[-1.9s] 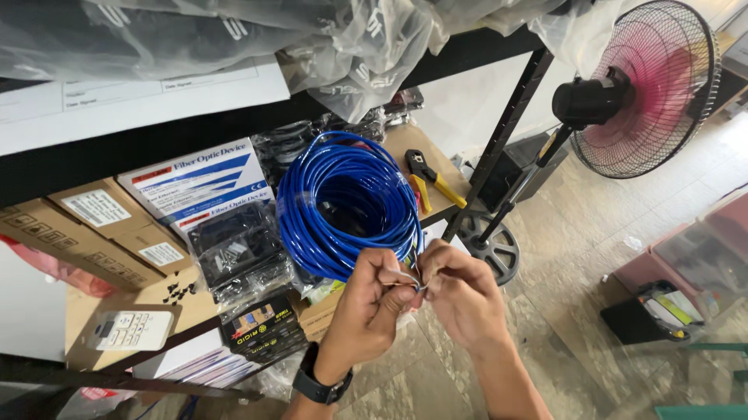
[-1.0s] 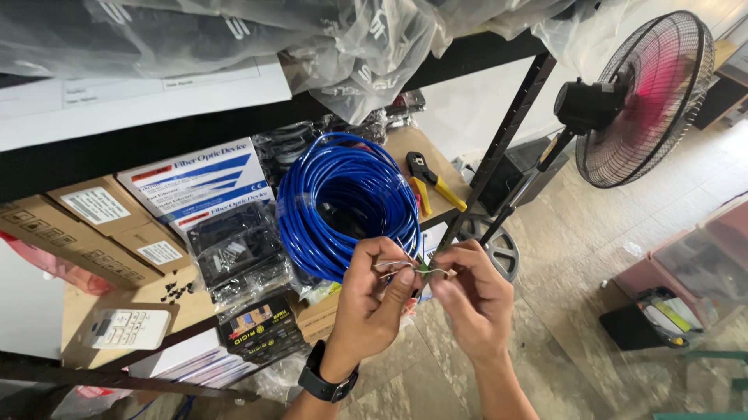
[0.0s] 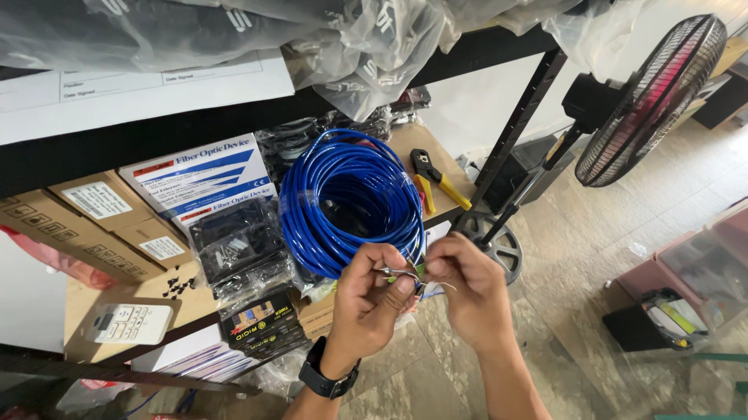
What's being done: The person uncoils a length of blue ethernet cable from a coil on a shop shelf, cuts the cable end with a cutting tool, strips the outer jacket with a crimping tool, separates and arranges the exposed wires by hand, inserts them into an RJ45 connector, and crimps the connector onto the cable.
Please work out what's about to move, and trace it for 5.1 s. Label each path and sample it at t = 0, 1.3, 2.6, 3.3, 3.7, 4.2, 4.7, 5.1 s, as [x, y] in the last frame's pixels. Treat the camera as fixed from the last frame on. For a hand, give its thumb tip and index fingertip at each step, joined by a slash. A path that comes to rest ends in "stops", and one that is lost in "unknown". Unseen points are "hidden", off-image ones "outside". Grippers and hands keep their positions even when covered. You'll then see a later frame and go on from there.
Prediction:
blue ethernet cable end with exposed wires: [418, 279] [396, 283] [405, 284] [405, 285] [404, 285] [406, 286] [401, 289] [399, 278]
left hand: [408, 279]/[400, 262] [375, 284]/[366, 274] [391, 314]/[387, 301] [392, 327]/[399, 312] [390, 330]/[393, 313] [408, 333]/[401, 304] [374, 296]/[386, 297] [402, 313]/[401, 314]
right hand: [431, 265]/[429, 265] [396, 287]/[406, 289] [401, 282]/[400, 283] [401, 292]/[401, 292] [403, 289]/[401, 289] [398, 289]/[402, 286] [396, 291]/[398, 292] [397, 282]/[398, 279]

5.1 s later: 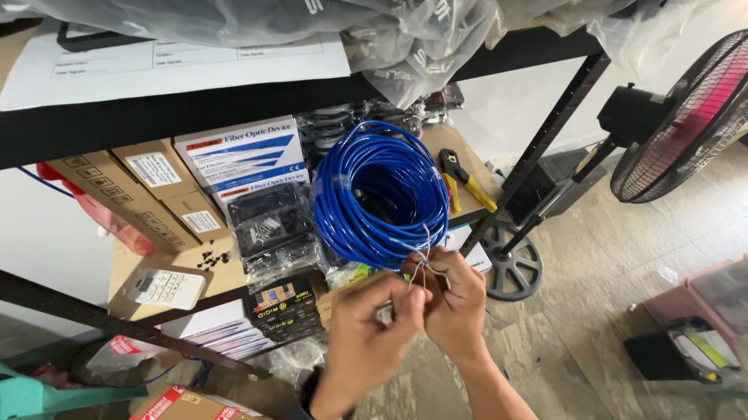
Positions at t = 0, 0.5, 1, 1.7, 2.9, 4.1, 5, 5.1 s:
blue ethernet cable end with exposed wires: [423, 265] [431, 268] [437, 267] [420, 284] [420, 286] [425, 275] [421, 293] [418, 293]
left hand: [424, 296]/[423, 297] [403, 294]/[416, 268] [417, 286]/[419, 285] [391, 292]/[392, 286] [397, 301]/[406, 280] [392, 285]/[381, 280] [388, 304]/[420, 281] [387, 303]/[415, 280]
right hand: [420, 271]/[421, 267] [424, 271]/[424, 276] [429, 273]/[437, 281] [425, 287]/[423, 282] [415, 283]/[421, 283] [432, 272]/[431, 279] [430, 292]/[420, 290] [430, 293]/[420, 290]

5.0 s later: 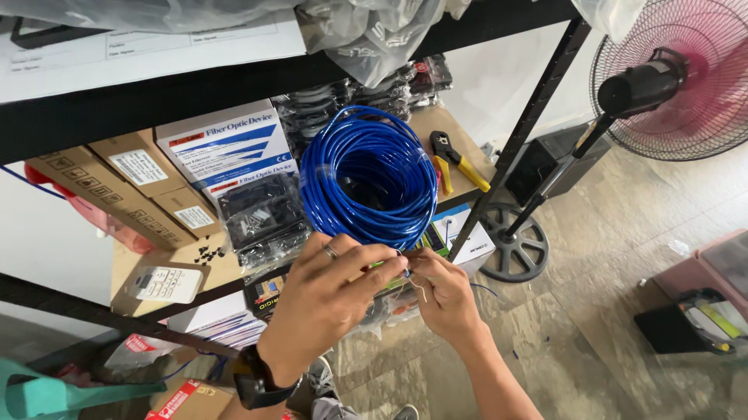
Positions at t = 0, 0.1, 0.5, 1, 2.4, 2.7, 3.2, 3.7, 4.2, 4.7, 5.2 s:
blue ethernet cable end with exposed wires: [407, 273] [404, 273] [401, 281] [408, 276] [403, 292] [442, 286] [436, 290] [406, 295] [413, 285] [406, 289] [412, 297]
left hand: [371, 284]/[399, 259] [371, 283]/[395, 258] [386, 306]/[387, 304] [379, 300]/[378, 298] [398, 298]/[400, 298] [436, 299]/[433, 293] [427, 294]/[433, 286] [406, 289]/[416, 296] [412, 290]/[418, 294] [400, 283]/[411, 290] [413, 302]/[419, 309]
right hand: [419, 272]/[409, 271] [420, 273]/[409, 270] [414, 278]/[409, 277] [417, 279]/[411, 277] [405, 300]/[412, 289] [455, 286]/[457, 293] [448, 292]/[451, 293] [444, 246]/[452, 241] [430, 270]/[420, 272] [428, 286]/[424, 283] [423, 293]/[417, 288]

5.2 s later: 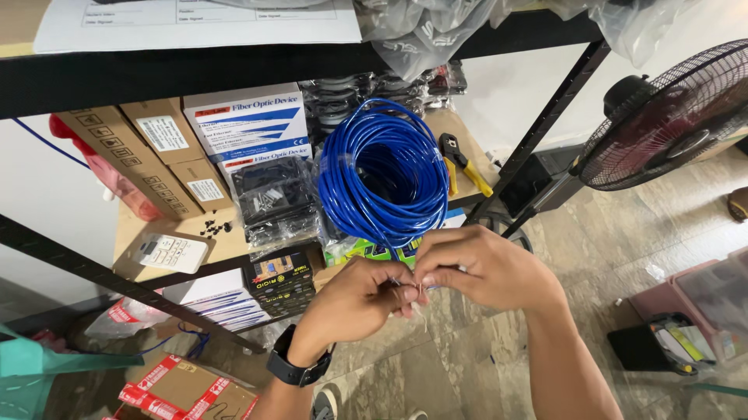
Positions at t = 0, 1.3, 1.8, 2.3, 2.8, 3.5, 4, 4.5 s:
blue ethernet cable end with exposed wires: [415, 286] [429, 288] [424, 276] [383, 272] [367, 282] [372, 278] [372, 269] [380, 265]
left hand: [415, 291]/[420, 298] [420, 289]/[412, 255] [412, 282]/[412, 272] [369, 273]/[377, 272] [350, 277]/[364, 273] [363, 279]/[361, 283] [366, 286]/[363, 285] [370, 274]/[368, 278]
right hand: [427, 282]/[422, 278] [449, 291]/[449, 286] [459, 259]/[439, 238] [388, 270]/[389, 266] [358, 271]/[357, 260] [358, 272]/[359, 263] [388, 257]/[377, 254] [392, 253]/[388, 251]

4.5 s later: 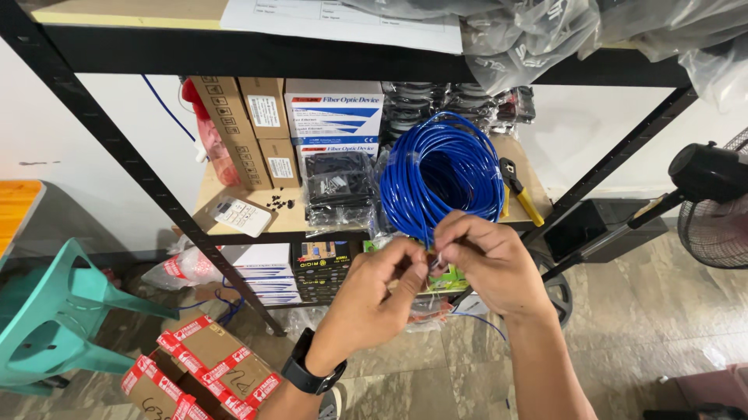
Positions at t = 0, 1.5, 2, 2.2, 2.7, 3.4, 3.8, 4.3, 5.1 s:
blue ethernet cable end with exposed wires: [430, 260] [481, 250] [464, 249] [463, 242] [451, 232] [477, 236] [474, 230] [469, 236] [462, 235]
left hand: [421, 265]/[417, 269] [478, 258]/[473, 253] [465, 258]/[458, 256] [462, 260]/[454, 254] [446, 241]/[449, 242] [467, 240]/[471, 238] [465, 237]/[467, 233] [458, 244]/[461, 242] [453, 245]/[456, 244]
right hand: [443, 252]/[440, 249] [502, 255]/[496, 237] [474, 245]/[476, 242] [467, 233]/[471, 240] [469, 229]/[465, 218] [494, 243]/[492, 240] [481, 221]/[482, 221] [496, 222]/[492, 214] [471, 222]/[474, 220]

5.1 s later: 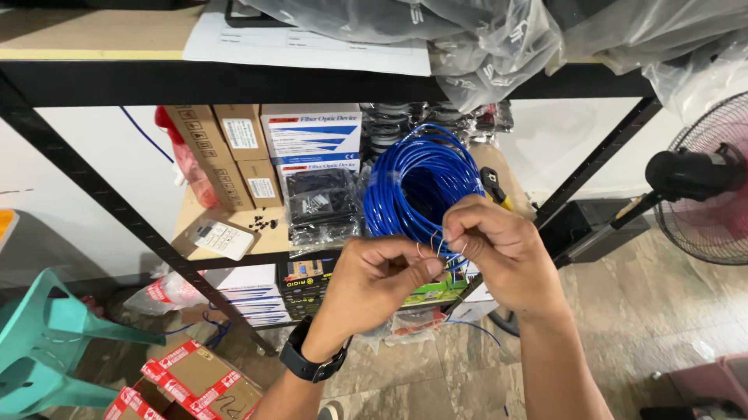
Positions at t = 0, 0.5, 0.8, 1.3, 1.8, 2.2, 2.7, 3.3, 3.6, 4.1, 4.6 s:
blue ethernet cable end with exposed wires: [441, 253] [432, 251] [436, 252] [417, 242] [428, 244] [430, 247] [425, 242] [431, 243] [423, 238] [438, 240] [433, 237]
left hand: [433, 264]/[436, 262] [427, 262]/[429, 259] [433, 266]/[435, 261] [417, 252]/[426, 250] [426, 254]/[435, 252] [435, 261]/[434, 254] [425, 254]/[426, 254] [434, 256]/[432, 256] [424, 246]/[425, 248] [434, 249]/[431, 240] [436, 247]/[429, 255]
right hand: [449, 240]/[452, 237] [447, 249]/[447, 253] [445, 241]/[452, 255] [460, 259]/[458, 243] [440, 247]/[443, 245] [442, 243]/[449, 243] [447, 257]/[447, 250] [460, 240]/[453, 238] [457, 239]/[454, 227] [466, 242]/[457, 241] [443, 238]/[445, 235]

